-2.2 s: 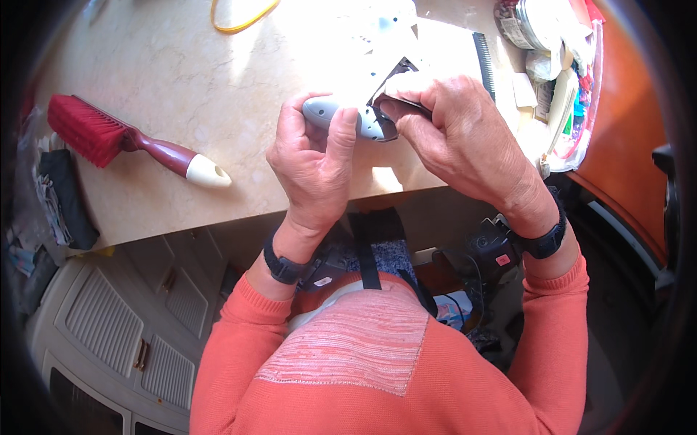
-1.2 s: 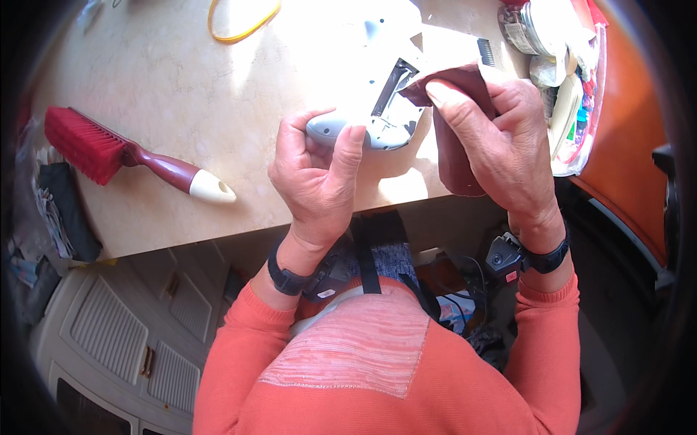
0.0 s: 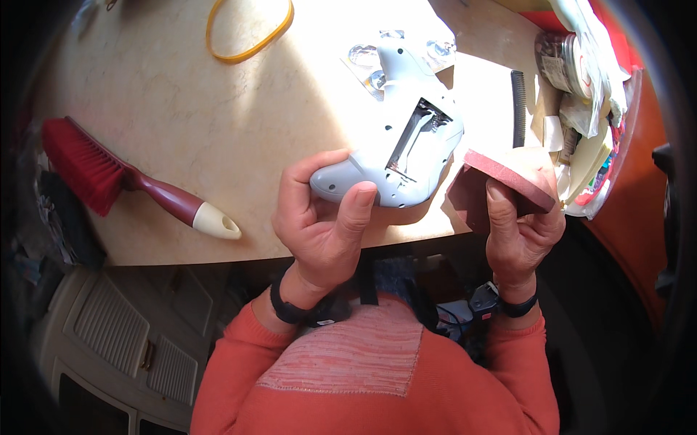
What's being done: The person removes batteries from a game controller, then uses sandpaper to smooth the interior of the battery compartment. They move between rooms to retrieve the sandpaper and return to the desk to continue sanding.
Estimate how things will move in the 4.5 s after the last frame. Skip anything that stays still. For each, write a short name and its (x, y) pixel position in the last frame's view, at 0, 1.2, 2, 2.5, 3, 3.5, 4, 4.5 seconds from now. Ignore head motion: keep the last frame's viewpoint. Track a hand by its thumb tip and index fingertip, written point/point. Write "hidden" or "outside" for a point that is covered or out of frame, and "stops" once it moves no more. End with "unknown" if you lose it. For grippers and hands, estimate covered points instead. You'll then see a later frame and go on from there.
light grey game controller: (405, 133) (411, 122) (412, 119) (408, 111) (407, 113) (396, 119) (386, 125) (389, 127)
large reddish sandpaper sheet: (492, 190) (442, 142) (416, 186) (415, 167) (427, 161) (477, 203) (457, 199) (456, 200)
left hand: (371, 191)/(337, 152) (391, 167)/(356, 142) (386, 165)/(353, 142) (384, 163)/(351, 140) (379, 160)/(349, 140) (344, 171)/(331, 140) (316, 180)/(313, 140) (320, 182)/(315, 142)
right hand: (485, 185)/(491, 164) (446, 171)/(425, 145) (427, 192)/(412, 178) (428, 180)/(411, 168) (428, 175)/(411, 152) (490, 181)/(479, 146) (465, 194)/(458, 166) (459, 201)/(452, 178)

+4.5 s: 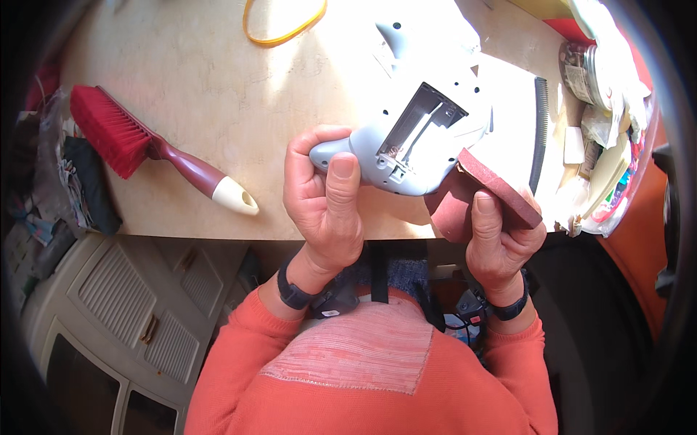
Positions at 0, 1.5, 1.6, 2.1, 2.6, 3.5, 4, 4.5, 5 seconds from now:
light grey game controller: (414, 117) (428, 104) (433, 110) (428, 106) (427, 103) (426, 101) (425, 97) (419, 93) (427, 100)
large reddish sandpaper sheet: (474, 196) (433, 164) (437, 173) (430, 160) (434, 159) (427, 150) (443, 156) (446, 142) (452, 166)
left hand: (343, 163)/(341, 127) (404, 158)/(370, 136) (406, 159)/(374, 136) (403, 152)/(370, 132) (406, 149)/(372, 131) (409, 144)/(371, 129) (407, 143)/(371, 127) (399, 137)/(366, 125) (402, 143)/(370, 128)
right hand: (477, 197)/(472, 173) (445, 177)/(438, 174) (438, 179)/(425, 163) (434, 171)/(427, 157) (430, 163)/(418, 137) (421, 152)/(418, 129) (430, 153)/(428, 145) (434, 151)/(435, 130) (434, 150)/(428, 130)

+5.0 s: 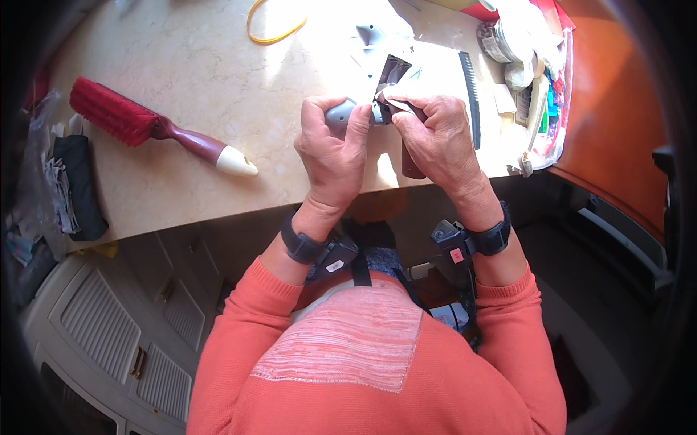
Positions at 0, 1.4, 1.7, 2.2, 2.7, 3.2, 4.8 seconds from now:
light grey game controller: (381, 74) (372, 71) (372, 74) (374, 73) (380, 69) (362, 67) (362, 67)
large reddish sandpaper sheet: (407, 117) (414, 142) (417, 140) (435, 146) (436, 149) (435, 179) hidden
left hand: (367, 107)/(342, 102) (350, 105)/(333, 102) (352, 105)/(333, 101) (354, 105)/(334, 100) (358, 98)/(326, 76) (404, 137)/(403, 142) (416, 168)/(412, 168)
right hand: (392, 106)/(385, 97) (432, 104)/(408, 106) (431, 108)/(404, 122) (447, 109)/(418, 106) (451, 104)/(424, 115) (442, 144)/(410, 146) (452, 157)/(464, 119)

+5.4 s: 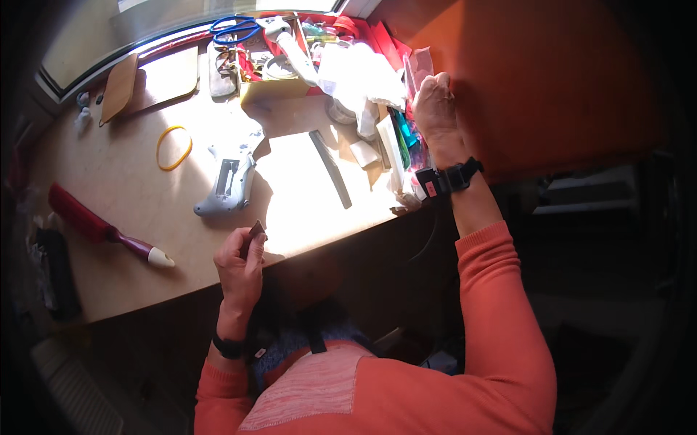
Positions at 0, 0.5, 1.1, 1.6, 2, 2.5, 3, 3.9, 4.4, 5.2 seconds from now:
light grey game controller: (230, 174) (230, 174) (230, 174) (230, 174) (230, 174) (229, 202) (250, 237) (280, 272) (277, 272) (259, 271)
large reddish sandpaper sheet: (420, 67) (410, 32) hidden hidden hidden hidden hidden hidden hidden hidden
small reddish sandpaper piece: (256, 232) (255, 227) (259, 218) (247, 225) (273, 224) (270, 210) (284, 229) (303, 284) (286, 284) (271, 286)
left hand: (260, 233)/(260, 238) (255, 231)/(255, 232) (261, 225)/(261, 232) (252, 231)/(271, 241) (220, 212)/(203, 187) (232, 237)/(216, 206) (257, 264)/(253, 227) (289, 303)/(296, 257) (286, 305)/(291, 267) (271, 303)/(275, 267)
right hand: (423, 87)/(426, 86) (413, 54)/(416, 54) (270, 221)/(257, 199) (261, 235)/(250, 233) (284, 226)/(280, 223) (278, 216)/(275, 211) (292, 235)/(288, 227) (314, 290)/(312, 281) (302, 299)/(288, 288) (289, 295)/(271, 286)

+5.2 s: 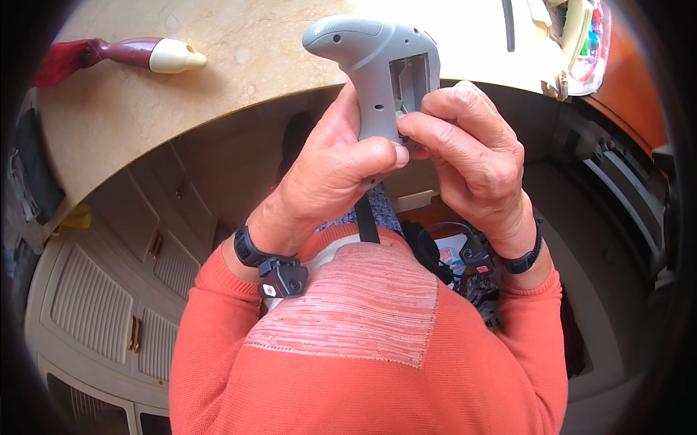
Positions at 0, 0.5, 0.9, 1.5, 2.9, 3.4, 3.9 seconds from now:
light grey game controller: (394, 85) (381, 67) (367, 58) (359, 53) (345, 47) (338, 41) (318, 35)
small reddish sandpaper piece: (401, 117) (407, 85) (386, 116) (379, 92) (374, 99) (365, 81) (400, 25)
left hand: (399, 149)/(405, 86) (394, 128)/(395, 61) (383, 125)/(399, 62) (368, 115)/(395, 72) (367, 115)/(374, 56) (358, 110)/(364, 48) (337, 92)/(364, 34)
right hand: (423, 140)/(409, 119) (439, 113)/(427, 93) (419, 118)/(406, 105) (417, 115)/(402, 87) (399, 100)/(387, 92) (400, 82)/(382, 72) (435, 46)/(416, 27)

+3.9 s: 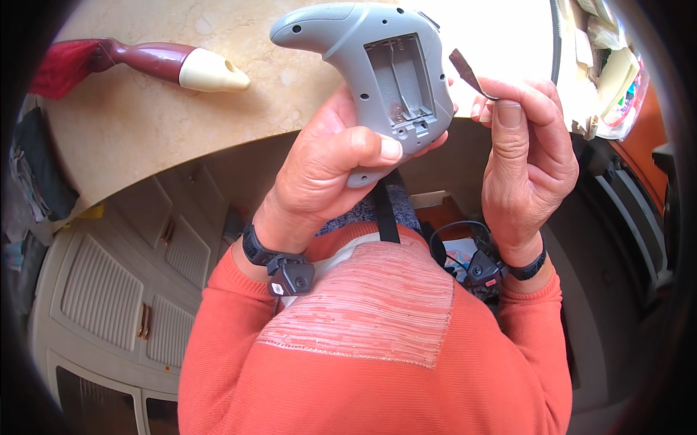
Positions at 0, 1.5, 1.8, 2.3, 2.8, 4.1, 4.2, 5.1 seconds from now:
light grey game controller: (390, 80) (395, 78) (403, 81) (410, 78) (403, 67) (403, 74) (404, 74) (517, 271)
small reddish sandpaper piece: (468, 75) (482, 151) (467, 169) (461, 153) hidden (461, 147) (486, 119) (502, 293)
left hand: (398, 142)/(421, 65) (403, 143)/(415, 64) (408, 145)/(414, 61) (411, 147)/(414, 67) (412, 139)/(412, 55) (411, 140)/(417, 70) (414, 141)/(418, 65) (494, 304)/(519, 258)
right hand: (498, 107)/(484, 81) (502, 135)/(487, 124) (475, 165)/(457, 148) (480, 147)/(446, 118) (468, 135)/(435, 104) (480, 126)/(458, 86) (504, 115)/(503, 64) (511, 292)/(511, 303)

